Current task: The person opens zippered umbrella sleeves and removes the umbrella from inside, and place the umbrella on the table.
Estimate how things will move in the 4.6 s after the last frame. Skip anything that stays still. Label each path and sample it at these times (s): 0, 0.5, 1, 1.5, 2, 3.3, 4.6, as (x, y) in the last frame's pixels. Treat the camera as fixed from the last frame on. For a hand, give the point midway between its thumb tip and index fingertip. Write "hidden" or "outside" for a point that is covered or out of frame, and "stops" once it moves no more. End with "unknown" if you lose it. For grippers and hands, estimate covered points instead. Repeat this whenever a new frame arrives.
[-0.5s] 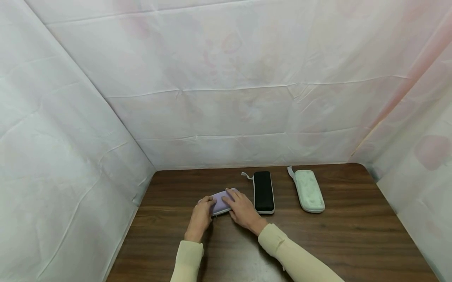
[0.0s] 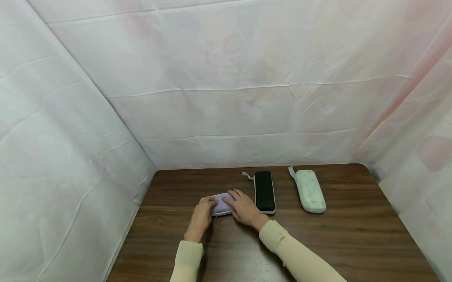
left hand: (211, 209) (210, 208) (211, 204) (212, 204) (217, 202) (221, 199) (224, 199)
right hand: (226, 206) (227, 208) (227, 209) (227, 211) (226, 212) (226, 217) (226, 219)

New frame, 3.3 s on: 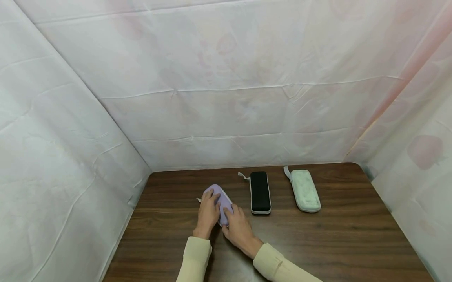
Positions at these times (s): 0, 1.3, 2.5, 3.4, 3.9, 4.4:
left hand: (217, 200) (220, 200) (220, 199) (223, 203) (225, 206) (219, 203)
right hand: (222, 218) (222, 220) (219, 221) (229, 216) stops

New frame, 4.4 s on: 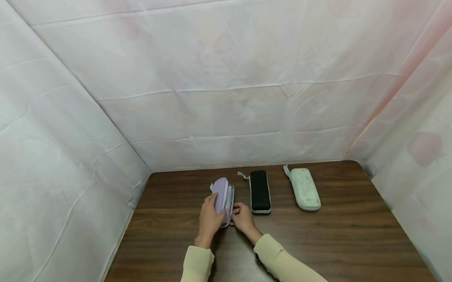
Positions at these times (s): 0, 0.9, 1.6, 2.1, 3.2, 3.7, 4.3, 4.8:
left hand: (219, 203) (205, 201) (197, 203) stops
right hand: (231, 213) (232, 213) (233, 210) (221, 204) (215, 207) stops

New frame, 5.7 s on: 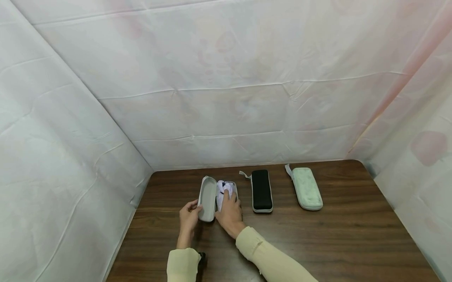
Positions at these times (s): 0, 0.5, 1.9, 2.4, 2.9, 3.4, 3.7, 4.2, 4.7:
lavender zippered umbrella case: (216, 201) (216, 201) (214, 199) (209, 198) (201, 195) (195, 192) (194, 191) stops
folded lavender umbrella: (226, 201) (226, 200) (225, 192) (229, 188) (232, 188) (230, 189) (228, 189) (225, 188) (224, 187)
left hand: (198, 204) (198, 204) (197, 203) (191, 202) (182, 199) (177, 196) (176, 194) stops
right hand: (221, 202) (221, 200) (220, 194) (225, 189) (228, 188) (227, 189) (223, 191) (218, 190) (219, 193)

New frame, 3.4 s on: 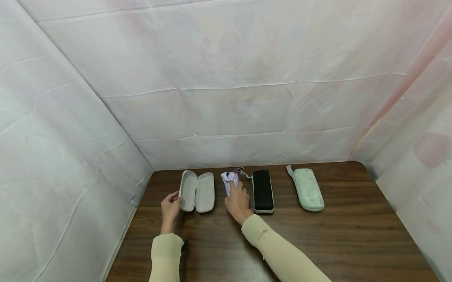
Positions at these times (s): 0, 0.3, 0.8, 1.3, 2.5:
left hand: (177, 195) (177, 194) (175, 192) (175, 192) (207, 195)
right hand: (228, 190) (225, 191) (219, 190) (220, 193) (249, 186)

